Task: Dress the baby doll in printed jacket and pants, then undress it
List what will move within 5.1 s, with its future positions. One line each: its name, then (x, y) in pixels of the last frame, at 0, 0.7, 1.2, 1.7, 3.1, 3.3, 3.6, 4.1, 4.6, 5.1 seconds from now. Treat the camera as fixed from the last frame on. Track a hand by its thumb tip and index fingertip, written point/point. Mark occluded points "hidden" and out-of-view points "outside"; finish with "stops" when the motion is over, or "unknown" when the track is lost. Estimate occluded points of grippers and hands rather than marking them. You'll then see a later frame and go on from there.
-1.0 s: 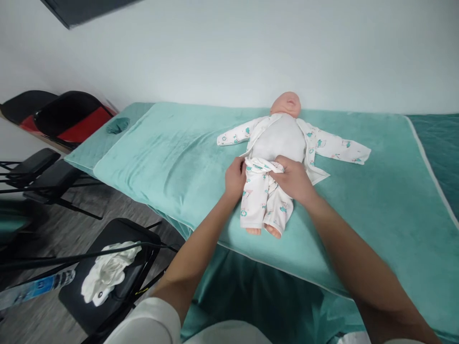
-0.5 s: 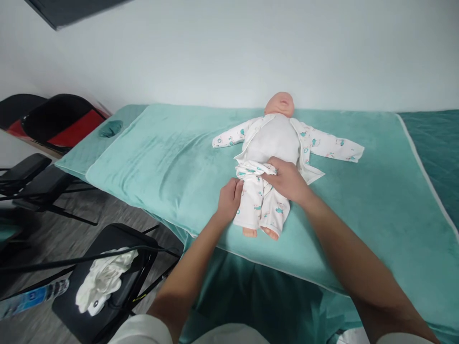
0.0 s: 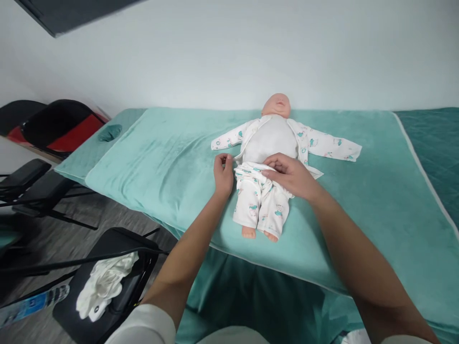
left hand: (229, 156)/(230, 159) (245, 149)/(242, 146) (243, 148)/(245, 145) (222, 137)/(224, 147) (233, 158)/(235, 156) (241, 165)/(241, 168) (240, 166)/(240, 170) (241, 166)/(241, 164) (245, 178)/(242, 175) (241, 172)/(238, 171)
right hand: (261, 173)/(263, 168) (294, 148)/(297, 145) (298, 143)/(295, 142) (318, 138)/(320, 141) (318, 147)/(321, 144) (295, 159)/(298, 170) (294, 169)/(301, 180) (275, 178)/(277, 180) (278, 188)/(273, 181) (279, 190)/(272, 187)

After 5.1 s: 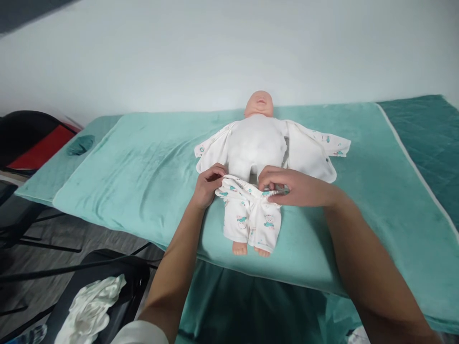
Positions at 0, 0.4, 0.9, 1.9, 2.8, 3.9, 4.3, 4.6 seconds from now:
white printed baby pants: (252, 213) (252, 206) (252, 196) (254, 193) stops
baby doll: (256, 156) (256, 156) (256, 156) (256, 156) (256, 156) (251, 143) (253, 142) (255, 141)
left hand: (228, 181)/(225, 179) (224, 171)/(221, 171) (226, 163)/(222, 166) (234, 156)/(232, 156) (233, 160)/(232, 159) (238, 161)/(239, 158) (237, 158)/(239, 157) (239, 156)/(238, 156)
right hand: (269, 199)/(262, 196) (270, 185)/(285, 186) (285, 148)/(290, 156) (283, 159)/(288, 156) (277, 167)/(283, 172) (276, 157)/(287, 160) (273, 155)/(279, 155) (273, 150)/(280, 153)

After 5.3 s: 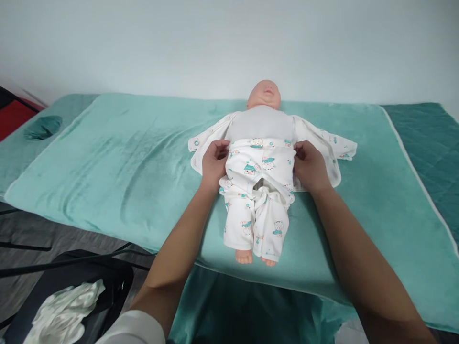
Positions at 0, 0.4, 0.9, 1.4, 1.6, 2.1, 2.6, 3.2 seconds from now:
white printed baby pants: (258, 195) (258, 197) (257, 197) (259, 192) (257, 192) (259, 190) (259, 182) (264, 178)
left hand: (235, 152)/(229, 145) (241, 154)/(238, 146) (243, 141)/(240, 143) (246, 122)/(241, 128) (245, 124)/(241, 129) (249, 115)/(245, 120) (249, 109)/(246, 114) (249, 107)/(246, 110)
right hand: (288, 156)/(291, 153) (291, 149)/(291, 148) (274, 154)/(286, 152) (279, 124)/(286, 130) (277, 128)/(285, 134) (274, 123)/(284, 134) (276, 115)/(281, 124) (278, 110)/(286, 119)

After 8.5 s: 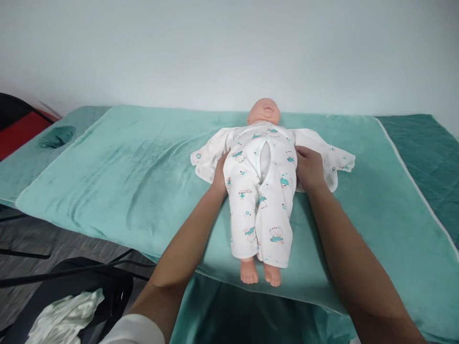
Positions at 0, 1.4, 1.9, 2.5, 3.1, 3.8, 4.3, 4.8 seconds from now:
white printed baby pants: (261, 191) (258, 194) (258, 195) (261, 192) (261, 186) (258, 177) (257, 179) (258, 182)
left hand: (234, 155)/(239, 155) (250, 127)/(244, 134) (249, 126)/(243, 133) (246, 129)/(244, 133) (232, 187)/(239, 178) (249, 187)/(250, 173) (244, 184)/(246, 178) (236, 186)/(234, 191)
right hand: (290, 152)/(284, 155) (284, 138)/(281, 135) (272, 133)/(279, 138) (275, 131)/(278, 131) (294, 192)/(288, 184) (274, 195)/(269, 185) (268, 201)/(267, 193) (270, 201)/(269, 195)

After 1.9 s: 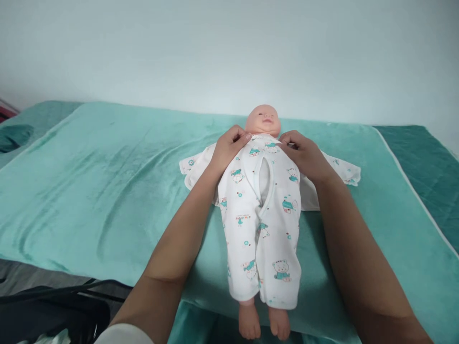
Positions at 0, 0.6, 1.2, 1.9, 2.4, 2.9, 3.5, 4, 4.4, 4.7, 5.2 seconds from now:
white printed baby pants: (260, 214) (262, 208) (263, 203) (261, 194) (260, 197) (261, 201) (265, 215) (262, 216) (263, 223) (263, 221) (259, 226)
baby doll: (262, 173) (262, 173) (262, 173) (264, 168) (265, 171) (266, 176) (265, 186) stops
left hand: (250, 136)/(243, 143) (246, 137)/(244, 142) (231, 205)/(238, 193) (251, 206)/(251, 189) (244, 202)/(247, 195) (235, 204)/(233, 210) (220, 215)/(224, 224) (216, 209)/(224, 212) (216, 205)/(225, 208) stops
right hand: (277, 144)/(284, 150) (278, 141)/(281, 142) (300, 210)/(293, 201) (278, 214)/(272, 202) (272, 222)/(271, 211) (275, 223)/(273, 215) (312, 263)/(298, 259) (262, 286)/(256, 277) (240, 309)/(237, 308) (242, 303)/(227, 299) (221, 316)/(222, 315)

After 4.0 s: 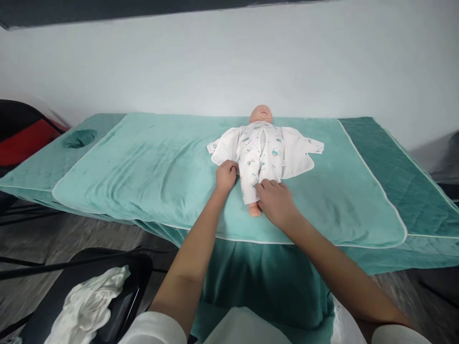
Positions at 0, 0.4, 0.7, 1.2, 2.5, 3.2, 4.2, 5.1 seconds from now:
left hand: (231, 169)/(237, 171) (231, 167)/(237, 169) (231, 167)/(237, 169) (231, 166)/(236, 169) (231, 167)/(236, 169) (231, 167)/(236, 169) (237, 168)/(240, 172) (251, 182)/(250, 162)
right hand: (262, 198)/(259, 195) (251, 204)/(249, 206) (251, 203)/(244, 202) (241, 206)/(241, 209) (278, 203)/(272, 199) (275, 210)/(275, 212) (280, 173)/(278, 173) (276, 182)/(274, 178)

